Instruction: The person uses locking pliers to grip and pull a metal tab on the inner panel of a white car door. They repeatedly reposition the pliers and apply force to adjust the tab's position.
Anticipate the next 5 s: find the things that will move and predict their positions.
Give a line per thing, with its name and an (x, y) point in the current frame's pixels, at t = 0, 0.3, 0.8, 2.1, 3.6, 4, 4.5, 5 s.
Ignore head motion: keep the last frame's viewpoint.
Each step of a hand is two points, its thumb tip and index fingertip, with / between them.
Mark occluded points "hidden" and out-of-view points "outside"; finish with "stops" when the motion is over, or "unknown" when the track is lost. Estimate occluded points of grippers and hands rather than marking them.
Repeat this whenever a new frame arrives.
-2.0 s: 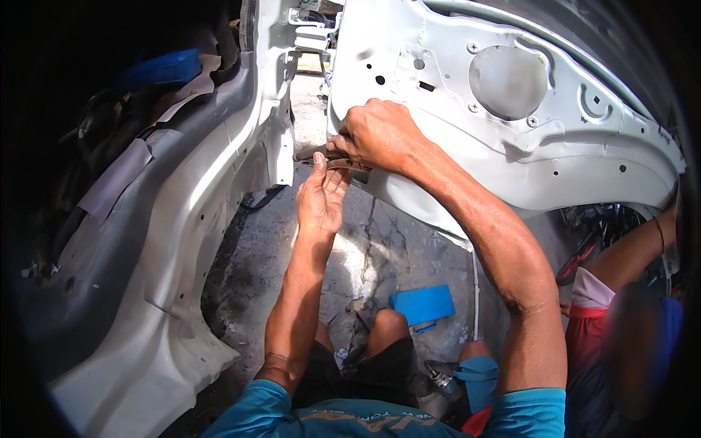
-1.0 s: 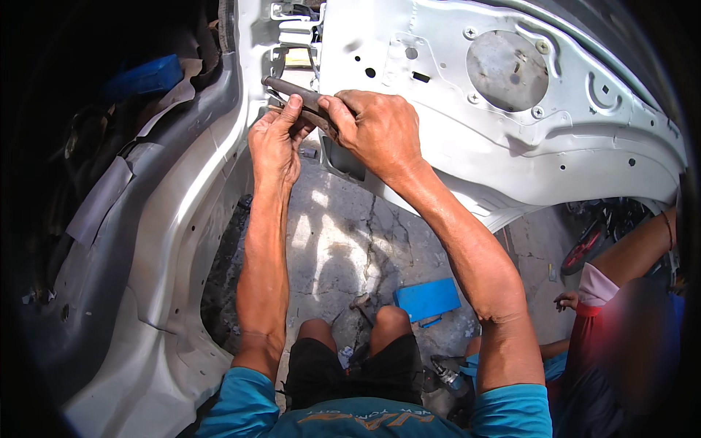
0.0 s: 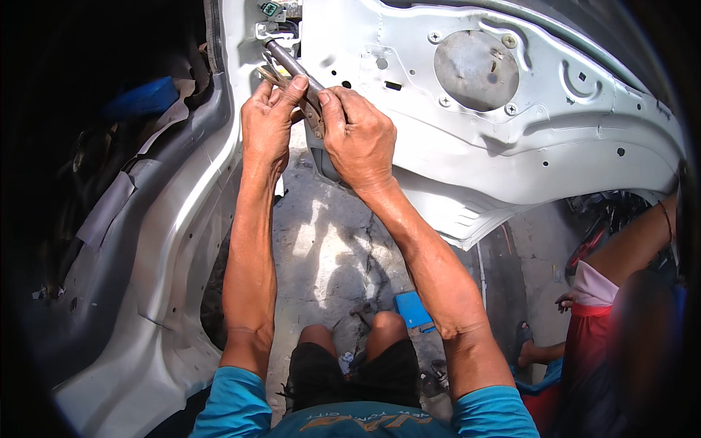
rusty locking pliers: (303, 88) (307, 84) (308, 81) (341, 76) (374, 77) (412, 91) (428, 142) (411, 178)
left hand: (306, 79)/(301, 81) (325, 74)/(314, 82) (309, 53)/(309, 65) (364, 120)/(324, 78) (306, 83)/(321, 67) (313, 84)/(324, 67) (308, 85)/(318, 67) (332, 79)/(314, 61)
right hand: (326, 94)/(329, 98) (332, 99)/(340, 101) (312, 102)/(327, 89) (347, 84)/(362, 78) (356, 0)/outside (431, 25)/(449, 13) (488, 114)/(509, 110) (476, 206)/(478, 207)

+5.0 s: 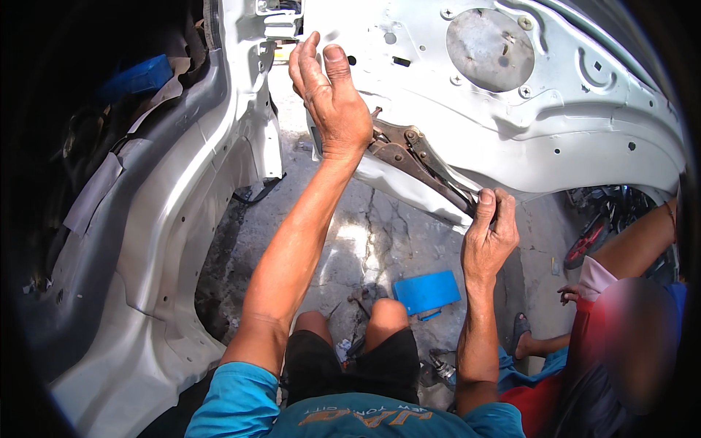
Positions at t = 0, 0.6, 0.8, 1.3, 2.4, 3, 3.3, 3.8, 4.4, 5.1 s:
rusty locking pliers: (416, 161) (385, 173) (371, 177) (351, 169) (335, 139) (322, 150) (314, 130) (310, 78) (333, 53) (332, 54)
left hand: (336, 52)/(317, 36) (369, 52)/(320, 19) (367, 50)/(321, 21) unknown
right hand: (483, 192)/(485, 194) (419, 218)/(415, 218) (390, 217)/(387, 217) (346, 204)/(356, 186) (321, 151)/(327, 153) (325, 129)/(338, 121) (324, 118)/(335, 111) (338, 100)/(347, 78) (342, 102)/(365, 71) (340, 103)/(362, 72)

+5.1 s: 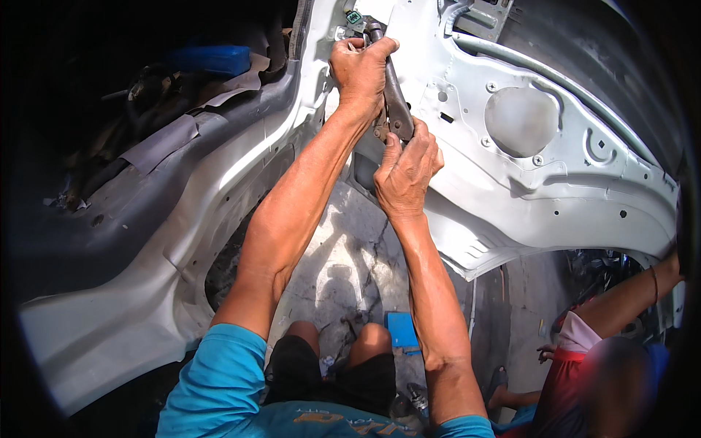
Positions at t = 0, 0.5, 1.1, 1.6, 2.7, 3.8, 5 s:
rusty locking pliers: (392, 96) (389, 97) (407, 100) (408, 101) (458, 182) (362, 167) (355, 95)
left hand: (393, 44)/(369, 43) (397, 52)/(361, 45) (435, 64)/(382, 34) (430, 169)/(381, 107) (405, 167)/(405, 161) (292, 170)/(280, 166) (311, 91)/(365, 97)
right hand: (389, 139)/(413, 118) (389, 138)/(412, 118) (414, 128)/(435, 113) (383, 29)/(403, 33) (533, 206)/(528, 204) (309, 154)/(298, 164) (364, 111)/(374, 104)

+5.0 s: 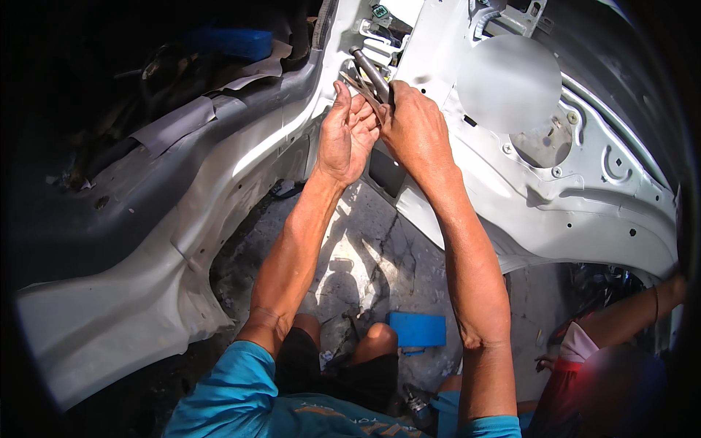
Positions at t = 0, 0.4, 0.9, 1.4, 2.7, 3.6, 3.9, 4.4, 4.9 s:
rusty locking pliers: (377, 90) (452, 109) (451, 200) (396, 192) (463, 192) (368, 115) (441, 105) (435, 198) (351, 151)
left hand: (333, 82)/(386, 92) (459, 53)/(463, 89) (494, 282)/(488, 241) (401, 224)/(378, 195) (513, 258)/(502, 215) (348, 110)/(347, 106) (463, 84)/(442, 62) (460, 264)/(462, 229) (364, 184)/(334, 183)
right hand: (385, 107)/(396, 100) (448, 106)/(461, 105) (446, 281)/(437, 280) (394, 311)/(386, 314) (375, 335)/(371, 337) (368, 350)/(367, 350) (369, 348)/(367, 349) (360, 343)/(360, 345) (368, 351)/(364, 354)

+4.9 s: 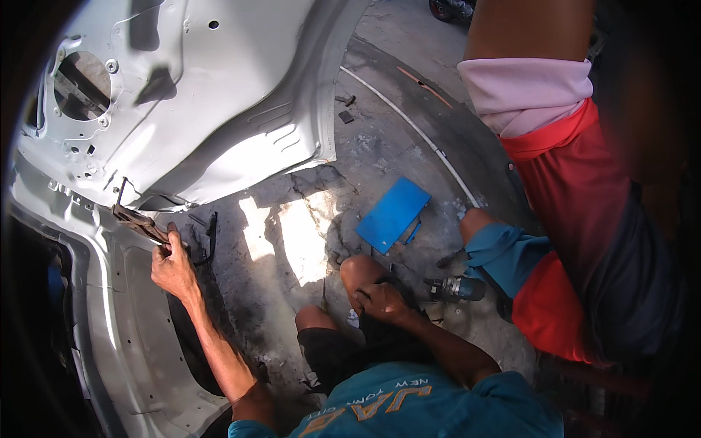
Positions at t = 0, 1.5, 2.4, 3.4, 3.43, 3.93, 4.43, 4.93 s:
rusty locking pliers: (143, 226) (79, 220) (75, 171) (149, 233) (147, 233) (74, 203) (165, 211) (129, 216)
left hand: (172, 226)/(169, 248) (55, 211)/(58, 215) (85, 156)/(61, 133) (183, 242)/(176, 231) (175, 241)/(174, 232) (48, 215)/(60, 205) (203, 225)/(199, 200) (142, 229)/(144, 224)
right hand: (354, 295)/(359, 297) (373, 289)/(375, 293) (355, 293)/(359, 295) (370, 286)/(372, 287) (370, 286)/(372, 287) (368, 281)/(371, 287) (367, 280)/(372, 287) (372, 278)/(376, 283)

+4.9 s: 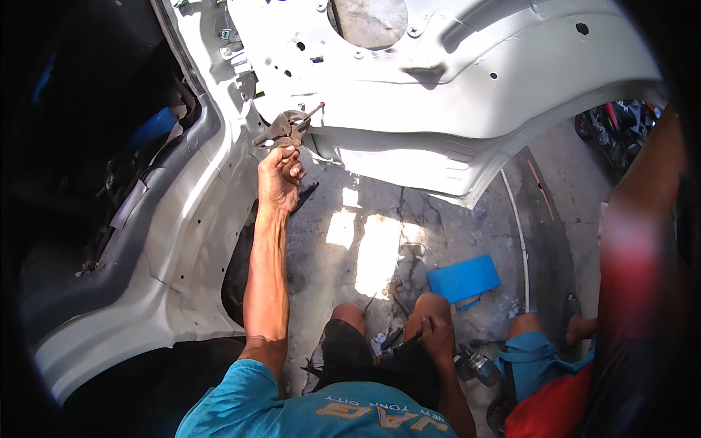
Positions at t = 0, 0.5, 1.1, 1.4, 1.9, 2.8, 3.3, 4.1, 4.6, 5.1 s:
rusty locking pliers: (283, 130) (282, 65) (336, 144) (328, 152) (284, 116) (341, 89) (323, 141) (288, 46) (409, 85) (308, 138)
left hand: (287, 148)/(290, 147) (306, 74)/(284, 67) (348, 178)/(361, 164) (289, 222)/(285, 203) (311, 277)/(307, 265) (348, 201)/(343, 192) (355, 295)/(351, 290) (378, 263)/(376, 257) (320, 119)/(311, 108) (332, 143)/(302, 126)
right hand: (425, 317)/(423, 323) (426, 317)/(427, 323) (414, 189)/(424, 169) (314, 184)/(331, 169) (263, 102)/(262, 121) (340, 98)/(349, 74) (299, 188)/(308, 170) (242, 92)/(246, 37) (357, 80)/(358, 43) (357, 179)/(366, 144)

